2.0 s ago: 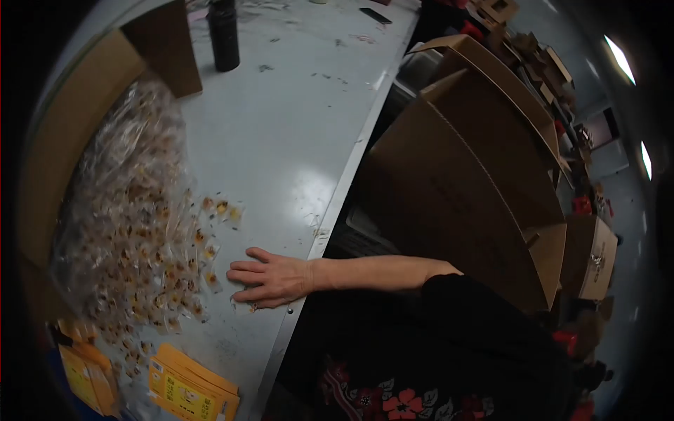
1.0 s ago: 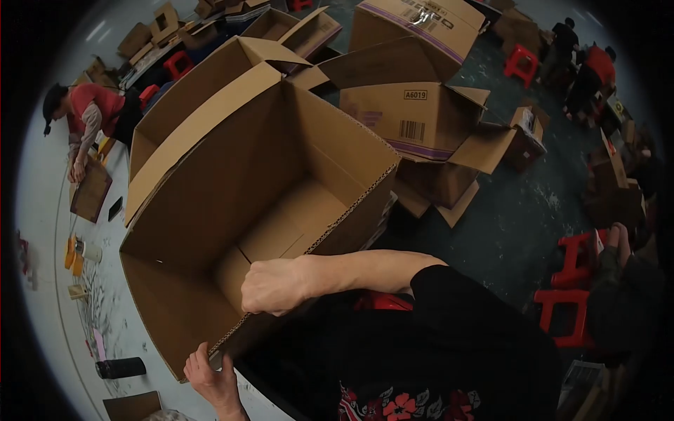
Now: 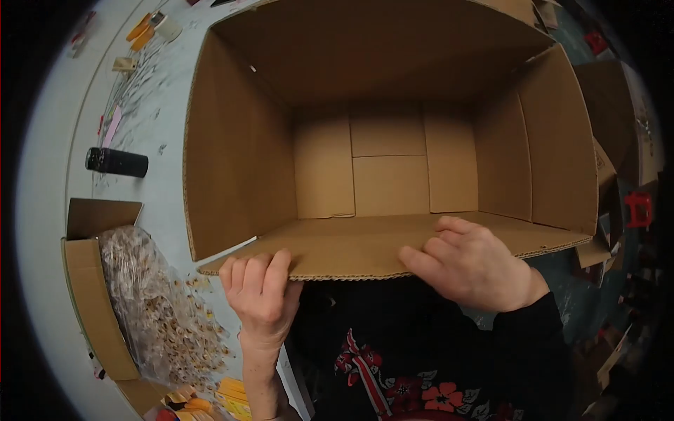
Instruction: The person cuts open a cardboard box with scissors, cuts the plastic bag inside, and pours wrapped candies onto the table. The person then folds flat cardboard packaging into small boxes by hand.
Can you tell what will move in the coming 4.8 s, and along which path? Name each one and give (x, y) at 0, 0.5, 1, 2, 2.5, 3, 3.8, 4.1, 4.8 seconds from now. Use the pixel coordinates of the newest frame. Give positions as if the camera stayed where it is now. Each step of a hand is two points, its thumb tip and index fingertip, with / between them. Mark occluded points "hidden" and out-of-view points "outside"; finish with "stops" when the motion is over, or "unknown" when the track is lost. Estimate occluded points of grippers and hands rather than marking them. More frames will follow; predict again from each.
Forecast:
large empty brown cardboard box: (384, 147) (295, 188) (242, 373) stops
yellow printed candy carton: (234, 400) (234, 400) (234, 400) (243, 411) (242, 413) (238, 418) (230, 406) (243, 408) (295, 398)
left hand: (287, 273)/(285, 255) (279, 283)/(265, 264) outside outside outside outside (232, 419)/(226, 418) (247, 417)/(243, 418) (294, 402)/(287, 408)
right hand: (427, 267)/(411, 258) (409, 236)/(376, 205) (252, 404)/(246, 398) (229, 405)/(222, 396) (226, 406)/(216, 404) (215, 413)/(215, 410) (214, 403)/(210, 396) (221, 405)/(200, 386) (282, 401)/(281, 396)

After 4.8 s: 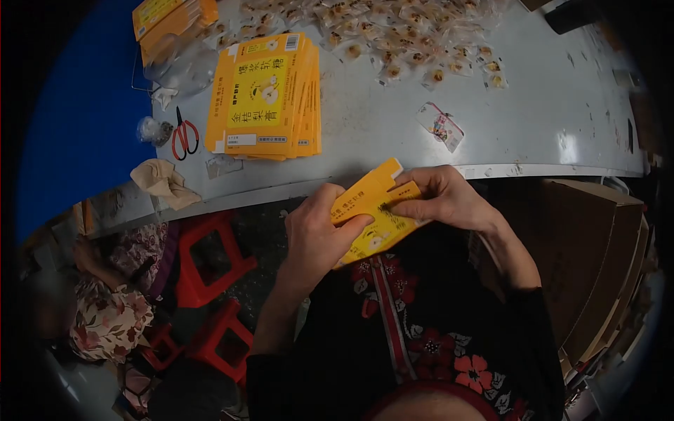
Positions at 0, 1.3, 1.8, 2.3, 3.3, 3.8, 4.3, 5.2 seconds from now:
yellow printed candy carton: (375, 215) (370, 193) (375, 202) (384, 207) (389, 183) (390, 177) (373, 215) (365, 222)
left hand: (361, 213)/(340, 199) (383, 236)/(340, 146) (359, 240)/(361, 183) (361, 257)/(373, 189) (409, 235)/(350, 139) (404, 245)/(352, 140) (356, 224)/(321, 160) (335, 219)/(329, 203)
right hand: (399, 212)/(387, 197) (391, 250)/(385, 170) (389, 216)/(385, 133) (401, 222)/(393, 157) (410, 197)/(393, 168) (422, 152)/(408, 143) (421, 187)/(414, 155) (406, 199)/(396, 182)

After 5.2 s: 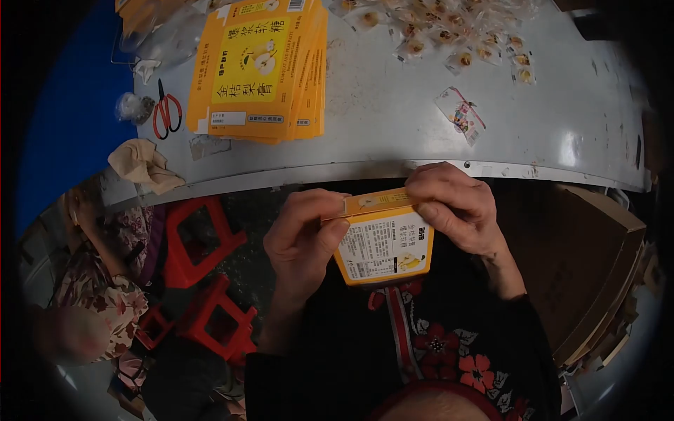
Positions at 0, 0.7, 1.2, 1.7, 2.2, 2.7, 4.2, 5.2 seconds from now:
yellow printed candy carton: (384, 238) (378, 234) (373, 231) (380, 233) (381, 236) (386, 235) (380, 244) (378, 238)
left hand: (342, 223)/(336, 204) (348, 210)/(348, 182) (356, 223)/(364, 189) (365, 231)/(367, 195) (377, 232)/(375, 204) (373, 249)/(366, 186) (354, 223)/(374, 195) (339, 218)/(359, 195)
right hand: (429, 206)/(419, 184) (414, 200)/(395, 181) (404, 217)/(378, 183) (397, 228)/(378, 189) (399, 230)/(381, 193) (404, 228)/(381, 193) (396, 224)/(371, 200) (432, 208)/(402, 189)

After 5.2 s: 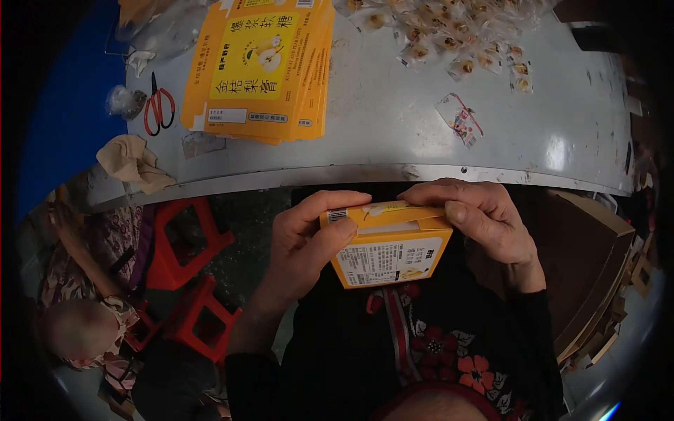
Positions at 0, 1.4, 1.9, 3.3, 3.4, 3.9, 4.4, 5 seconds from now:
yellow printed candy carton: (389, 244) (392, 239) (398, 205) (341, 129) (343, 133) (361, 167) (374, 170) (422, 243)
left hand: (348, 224)/(368, 200) (371, 263)/(352, 207) (356, 219)/(333, 155) (290, 171)/(291, 130) (286, 173)/(293, 130) (279, 197)/(300, 154) (291, 196)/(314, 148) (395, 251)/(375, 175)
right hand: (444, 215)/(412, 195) (440, 254)/(421, 208) (450, 173)/(433, 150) (447, 172)/(434, 120) (445, 184)/(438, 114) (457, 208)/(452, 113) (458, 210)/(461, 119) (437, 219)/(411, 195)

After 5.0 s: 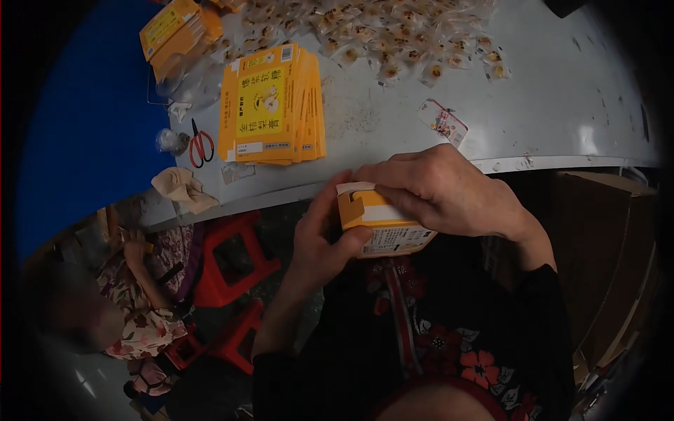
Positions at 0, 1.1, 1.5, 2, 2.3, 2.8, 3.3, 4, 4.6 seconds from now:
yellow printed candy carton: (386, 221) (359, 222) (357, 210) (359, 221) (358, 222) (357, 223) (358, 224) (356, 226) (362, 222)
left hand: (366, 231)/(346, 174) (327, 220)/(324, 192) (341, 229)/(311, 185) (335, 246)/(333, 243) (334, 251)/(341, 246) (331, 252)/(346, 229) (332, 256)/(341, 244) (329, 270)/(344, 246) (338, 250)/(340, 218)
right hand: (390, 197)/(362, 179) (372, 235)/(370, 212) (376, 229)/(372, 177) (396, 221)/(391, 194) (397, 209)/(388, 195) (391, 211)/(382, 197) (393, 213)/(379, 205) (399, 226)/(381, 212) (397, 239)/(393, 222)

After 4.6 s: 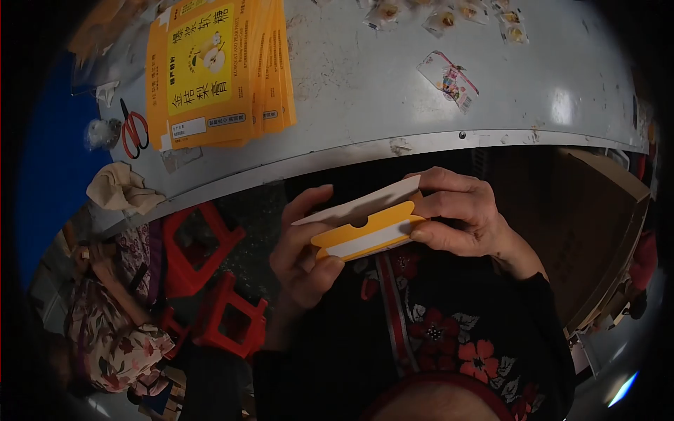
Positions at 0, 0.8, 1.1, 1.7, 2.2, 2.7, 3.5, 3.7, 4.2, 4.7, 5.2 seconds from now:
yellow printed candy carton: (363, 224) (364, 223) (364, 223) (367, 221) (361, 218) (364, 226) (291, 323) (300, 333) (280, 349) (253, 351) (256, 349)
left hand: (333, 259)/(332, 220) (344, 253)/(306, 223) (346, 252)/(308, 224) (349, 242)/(313, 206) (338, 236)/(290, 196) (347, 247)/(313, 212) (283, 352)/(253, 335) (292, 366)/(264, 352) (326, 339)/(252, 356) (293, 342)/(227, 368) (280, 337)/(216, 371)
right hand: (413, 247)/(406, 222) (413, 226)/(402, 203) (416, 228)/(404, 203) (421, 199)/(397, 187) (403, 207)/(386, 194) (397, 230)/(383, 193) (292, 296)/(262, 276) (294, 297)/(276, 294) (278, 349)/(252, 344) (255, 346)/(230, 334) (247, 337)/(224, 326)

